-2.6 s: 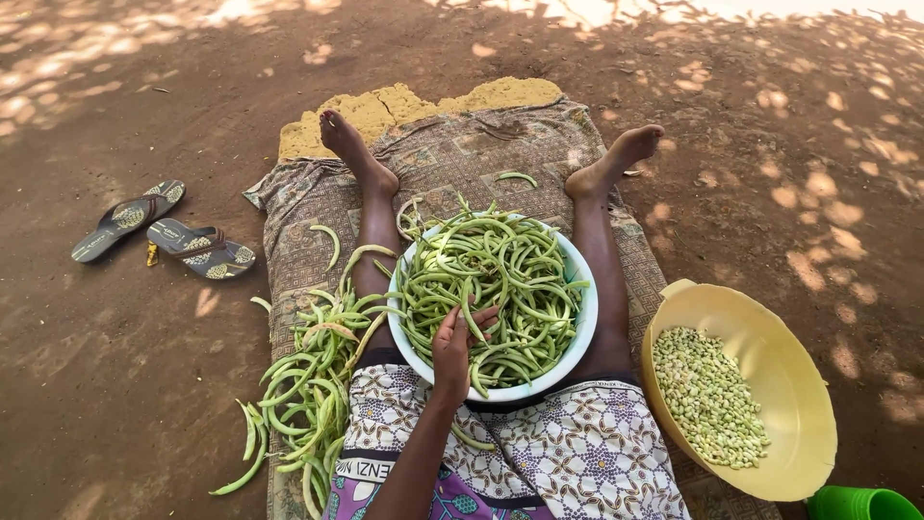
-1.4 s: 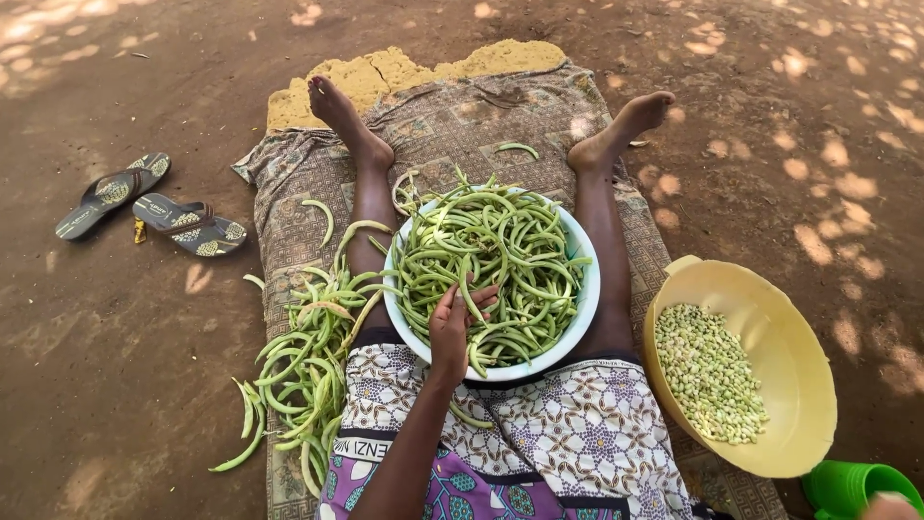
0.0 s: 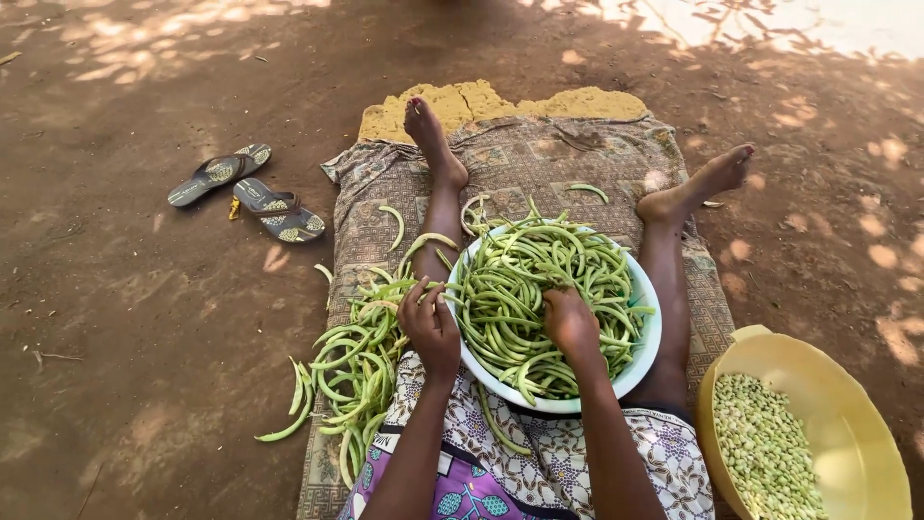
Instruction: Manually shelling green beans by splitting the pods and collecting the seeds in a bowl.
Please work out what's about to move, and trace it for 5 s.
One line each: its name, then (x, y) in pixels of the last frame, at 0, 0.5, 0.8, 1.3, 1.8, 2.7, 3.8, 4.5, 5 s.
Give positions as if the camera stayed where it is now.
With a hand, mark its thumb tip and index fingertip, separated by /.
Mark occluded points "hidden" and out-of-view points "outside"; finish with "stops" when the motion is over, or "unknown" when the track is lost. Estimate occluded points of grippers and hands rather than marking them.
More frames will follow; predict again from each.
pale yellow-green bean pod: hidden (591, 301) (586, 316) (557, 309) (565, 316) (553, 330) (548, 330) (548, 325) (544, 333)
left hand: (438, 297)/(445, 284) (496, 316)/(498, 298) (578, 341)/(575, 317) (547, 332)/(546, 307) (549, 333)/(552, 309) (547, 324)/(553, 322) (539, 324)/(542, 312) stops
right hand: (549, 301)/(545, 297) (594, 310)/(584, 300) (593, 318)/(590, 314) (560, 325)/(557, 317) (564, 327)/(559, 323) (570, 316)/(552, 327) (551, 331)/(539, 318) (556, 324)/(543, 319) (543, 327)/(533, 334)

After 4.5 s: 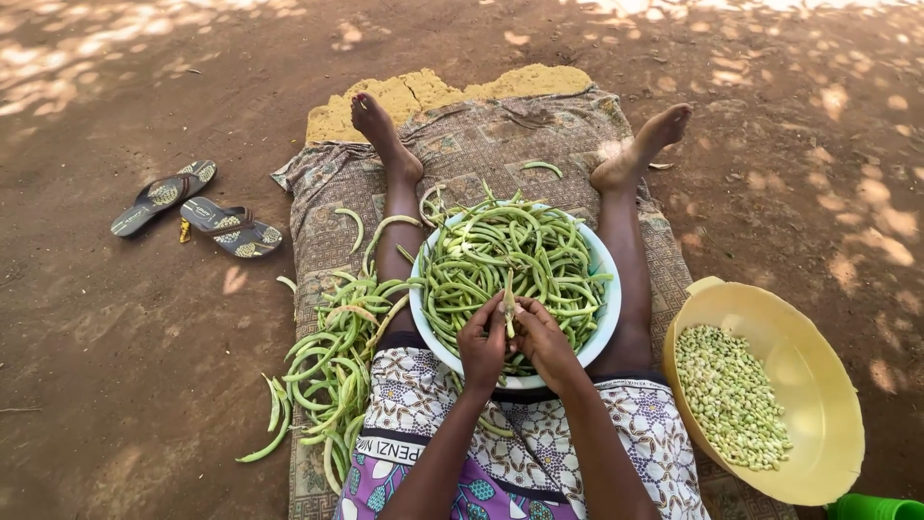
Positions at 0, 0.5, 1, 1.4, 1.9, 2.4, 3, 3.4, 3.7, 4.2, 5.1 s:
pale yellow-green bean pod: (510, 308) (507, 316) (515, 322) (509, 316) (507, 318) (506, 314) (511, 311) (512, 313) (509, 302) (492, 312) (492, 314)
right hand: (517, 306)/(506, 303) (506, 311)/(498, 319) (516, 329)/(506, 329) (508, 323)/(500, 323) (509, 324)/(508, 336) (518, 315)/(502, 322) (520, 324)/(504, 319) (522, 328)/(507, 320) (522, 318)/(507, 316) (524, 316)/(509, 315) (520, 306)/(514, 324)

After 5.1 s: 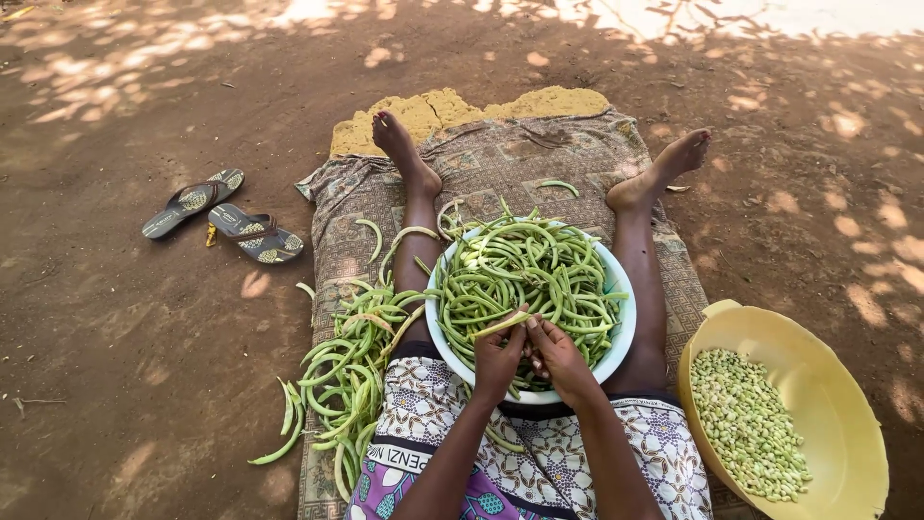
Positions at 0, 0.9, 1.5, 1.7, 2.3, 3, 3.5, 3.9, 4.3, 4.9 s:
pale yellow-green bean pod: (504, 325) (530, 321) (527, 318) (520, 320) (514, 320) (520, 312) (527, 316) (528, 318) (529, 322) (541, 331)
right hand: (532, 317)/(526, 336) (527, 347)/(521, 351) (528, 352)/(512, 344) (530, 352)/(513, 345) (523, 331)/(512, 336) (517, 341)/(511, 343) (520, 345)/(506, 349) (524, 341)/(507, 345) (520, 344)/(508, 350) (525, 341)/(527, 354)

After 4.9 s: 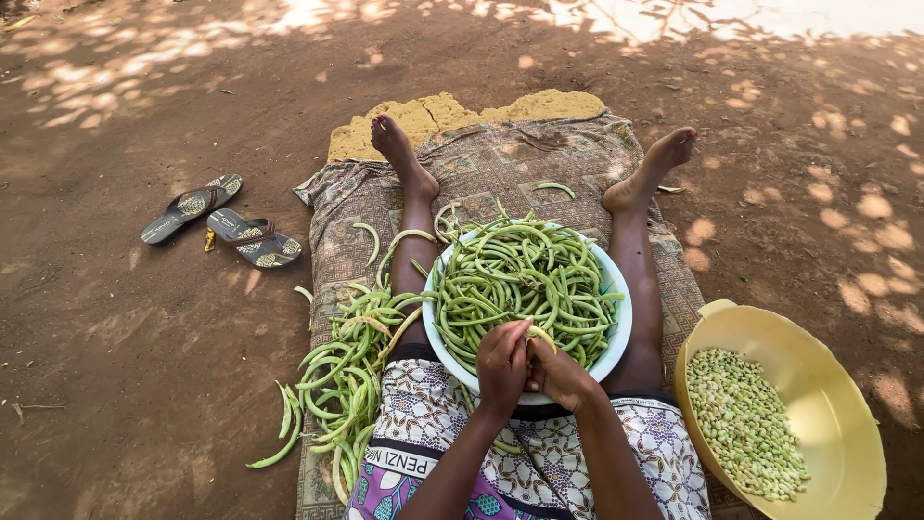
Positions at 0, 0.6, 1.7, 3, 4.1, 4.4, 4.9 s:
pale yellow-green bean pod: (539, 334) (530, 325) (528, 320) (527, 334) (524, 351) (523, 344) (506, 348)
left hand: (523, 333)/(531, 317) (515, 328)/(523, 310) (523, 333)/(522, 300) (521, 322)/(530, 321) (523, 323)/(532, 320) (517, 320)/(525, 315) (497, 313)/(507, 304)
right hand: (523, 343)/(525, 356) (524, 342)/(507, 347) (534, 319)/(526, 319) (541, 315)/(533, 315) (536, 317)/(533, 318) (545, 315)/(531, 313) (650, 306)/(630, 306)

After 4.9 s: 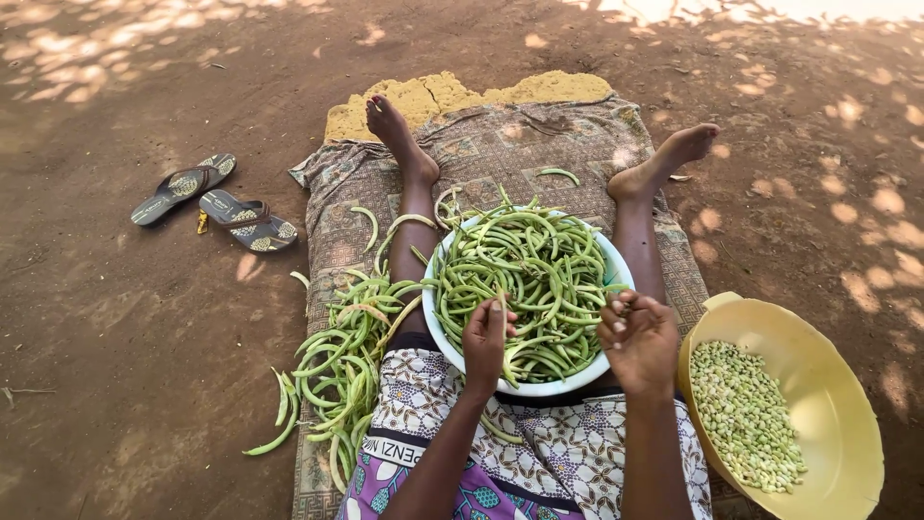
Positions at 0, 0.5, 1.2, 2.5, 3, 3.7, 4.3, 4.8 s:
handful of shelled beans: (621, 324) (743, 359) hidden hidden hidden hidden hidden hidden
green bean pod: hidden hidden hidden hidden (577, 291) (498, 323) (493, 336) (396, 296)
left hand: (495, 305)/(506, 296) (370, 297)/(365, 286) (498, 313)/(490, 285) (516, 317)/(517, 300) (559, 303)/(560, 286) (492, 309)/(492, 295) (475, 300)/(476, 292) (400, 293)/(400, 289)
right hand: (650, 297)/(629, 298) (768, 341)/(754, 335) (732, 318)/(733, 307) (541, 301)/(545, 297) (564, 303)/(599, 282) (529, 337)/(524, 334) (542, 322)/(529, 329) (605, 301)/(588, 302)

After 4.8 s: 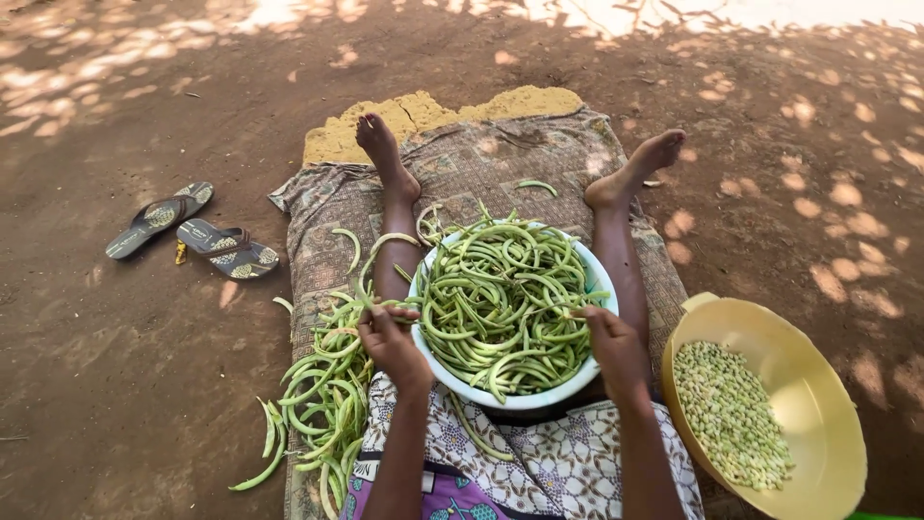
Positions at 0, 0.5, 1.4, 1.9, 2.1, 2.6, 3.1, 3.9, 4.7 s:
green bean pod: (378, 311) (474, 325) (491, 327) (512, 315) (520, 331) (488, 337) (495, 343) (510, 317) (508, 318)
left hand: (382, 307)/(382, 302) (466, 313)/(476, 296) (482, 320)/(496, 315) (507, 329)/(487, 293) (524, 339)/(524, 317) (485, 322)/(496, 306) (491, 326)/(501, 306) (506, 336)/(507, 303) (500, 331)/(507, 305)
right hand: (586, 307)/(569, 309) (542, 312)/(552, 279) (517, 338)/(508, 341) (547, 325)/(533, 324) (542, 332)/(526, 332) (550, 330)/(537, 332) (553, 323)/(547, 307) (524, 324)/(514, 321) (523, 322)/(510, 328)

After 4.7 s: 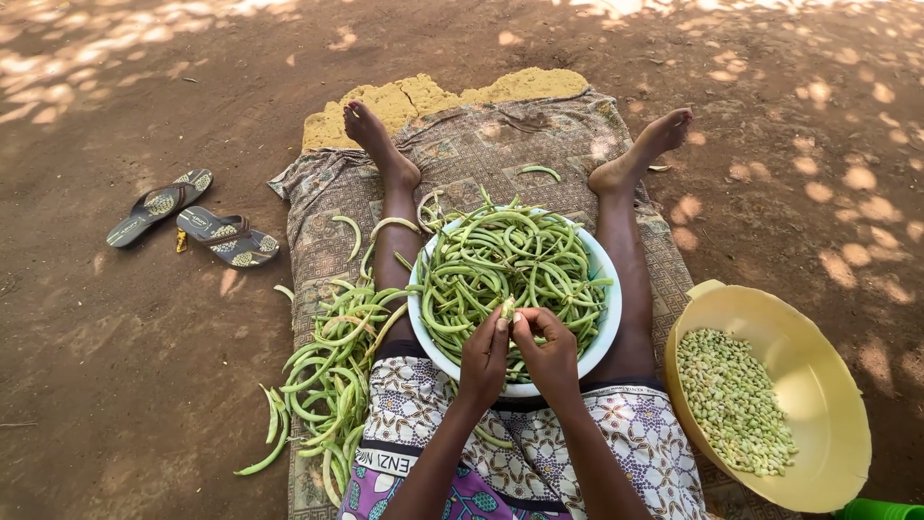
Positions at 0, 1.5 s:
left hand: (500, 324)/(507, 298) (498, 328)/(500, 326)

